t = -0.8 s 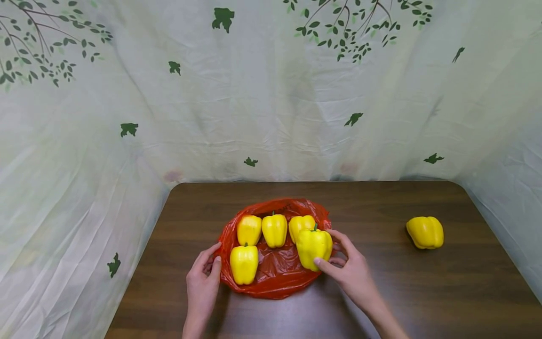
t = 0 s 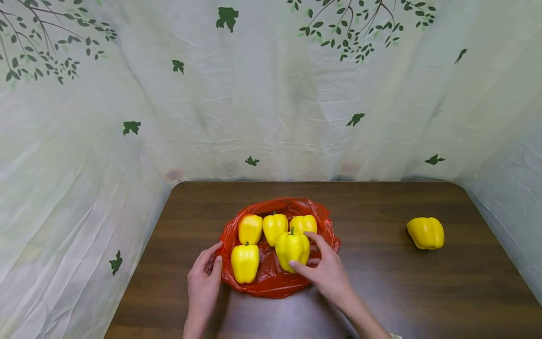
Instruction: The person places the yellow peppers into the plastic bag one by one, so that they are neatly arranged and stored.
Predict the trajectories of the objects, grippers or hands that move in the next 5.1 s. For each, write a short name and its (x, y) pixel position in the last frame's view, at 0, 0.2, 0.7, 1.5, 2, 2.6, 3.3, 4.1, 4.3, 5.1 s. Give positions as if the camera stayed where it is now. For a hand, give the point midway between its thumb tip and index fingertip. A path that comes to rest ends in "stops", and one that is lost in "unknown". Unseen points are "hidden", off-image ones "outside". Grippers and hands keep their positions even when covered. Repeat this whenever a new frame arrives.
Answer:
yellow bell pepper: (292, 251) (286, 253) (278, 260) (276, 264) stops
right hand: (288, 246) (282, 249) (271, 257) (269, 258) (271, 257) (271, 257) (274, 254) (291, 253) (298, 253) (330, 252)

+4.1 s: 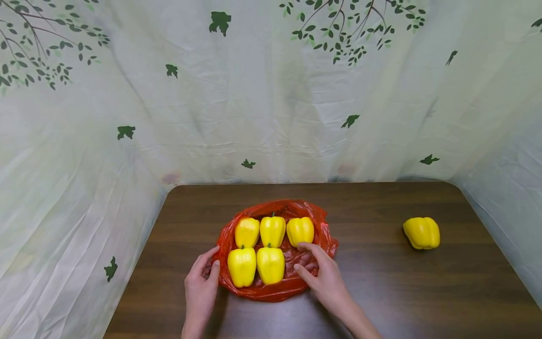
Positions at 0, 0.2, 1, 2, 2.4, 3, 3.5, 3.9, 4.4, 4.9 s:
yellow bell pepper: (422, 233) (422, 233) (422, 233) (422, 233) (422, 233) (422, 233) (420, 232) (420, 234) (416, 236) (409, 242)
right hand: (288, 256) (295, 255) (326, 253) (377, 246) (399, 238) (419, 223) (420, 222) (419, 224) (412, 228) (405, 233)

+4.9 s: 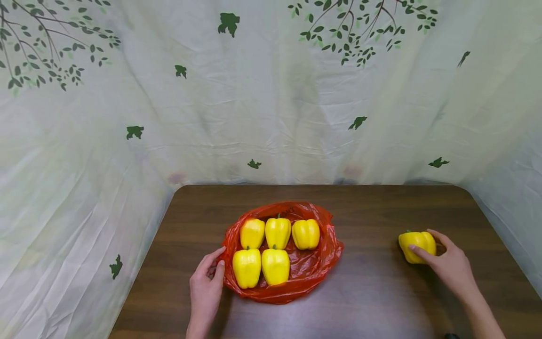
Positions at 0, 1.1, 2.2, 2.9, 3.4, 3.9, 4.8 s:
yellow bell pepper: (418, 247) (384, 254) (346, 257) (329, 253) (321, 251) (311, 252) (301, 258)
right hand: (413, 238) (380, 243) (343, 247) (328, 245) (318, 245) (306, 246) (295, 253)

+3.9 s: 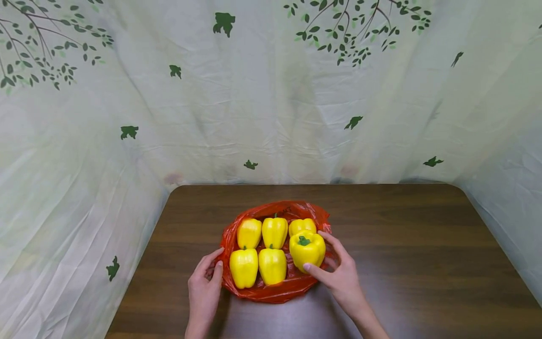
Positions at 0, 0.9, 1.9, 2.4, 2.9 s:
yellow bell pepper: (307, 251) (298, 257) (299, 262) stops
right hand: (303, 246) (291, 252) (296, 253) stops

